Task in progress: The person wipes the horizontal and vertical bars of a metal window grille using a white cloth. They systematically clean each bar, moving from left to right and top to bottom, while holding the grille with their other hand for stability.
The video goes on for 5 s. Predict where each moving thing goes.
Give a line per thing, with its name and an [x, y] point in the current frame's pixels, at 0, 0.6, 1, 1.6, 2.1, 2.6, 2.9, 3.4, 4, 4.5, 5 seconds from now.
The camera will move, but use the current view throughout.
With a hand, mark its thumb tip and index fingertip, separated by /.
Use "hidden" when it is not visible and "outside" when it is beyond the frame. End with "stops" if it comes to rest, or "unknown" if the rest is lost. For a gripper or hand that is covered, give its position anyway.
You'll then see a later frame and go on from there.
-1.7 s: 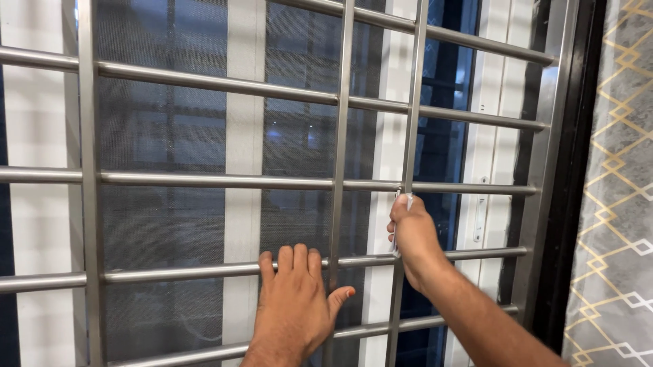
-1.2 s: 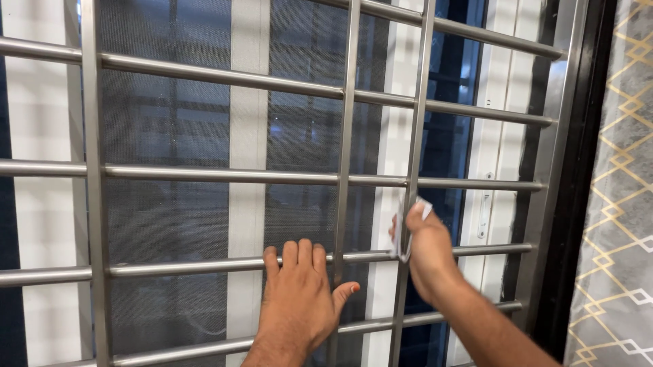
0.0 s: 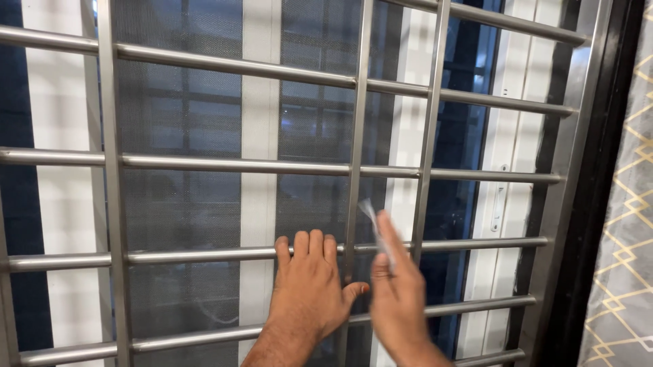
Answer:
folded white cloth: [377, 228] [357, 220] [359, 211] [361, 219] [352, 205] [343, 225] [390, 209] [373, 195] [376, 191] [383, 179] [365, 187]
left hand: [368, 285]/[326, 244] [360, 303]/[321, 247] [358, 308]/[320, 246] [356, 307]/[321, 245] [346, 301]/[321, 243] [356, 310]/[320, 253] [359, 315]/[320, 252] [358, 317]/[320, 254] [357, 315]/[319, 251] [358, 316]/[319, 250] [357, 319]/[320, 257]
right hand: [379, 250]/[385, 217] [371, 207]/[344, 209] [374, 189]/[344, 197] [374, 186]/[337, 192] [348, 224]/[350, 183] [356, 238]/[337, 198] [374, 233]/[374, 207] [390, 209]/[369, 172] [391, 213]/[360, 170] [406, 182]/[377, 143] [370, 197]/[357, 176]

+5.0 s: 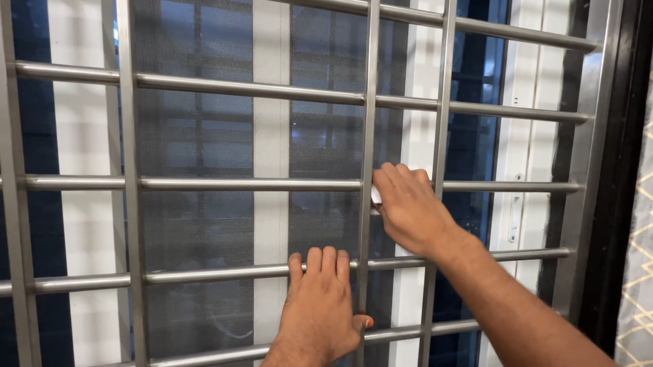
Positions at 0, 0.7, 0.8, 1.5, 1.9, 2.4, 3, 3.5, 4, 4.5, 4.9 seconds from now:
folded white cloth: [377, 192] [383, 189] [383, 189] [385, 201] [383, 202] [387, 199] [402, 201] [455, 203] [457, 200] [474, 199] [462, 199]
right hand: [383, 202]/[370, 181] [377, 195]/[370, 168] [396, 187]/[375, 159] [407, 211]/[376, 171] [402, 209]/[377, 171] [399, 214]/[378, 173] [417, 225]/[390, 201] [473, 219]/[445, 181] [450, 196]/[448, 183] [478, 199]/[467, 176] [454, 207]/[458, 172]

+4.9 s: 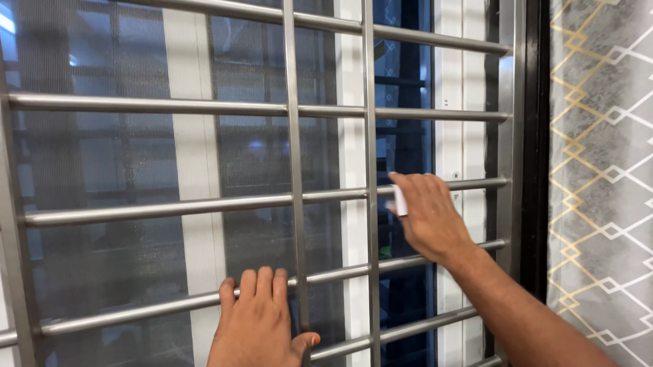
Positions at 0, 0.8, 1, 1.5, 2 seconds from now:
folded white cloth: [400, 200] [412, 196] [417, 197] [385, 198] [405, 193]
right hand: [394, 208]/[393, 174] [393, 223]/[411, 171] [414, 209]/[408, 173] [389, 198]/[379, 186] [411, 191]/[402, 183]

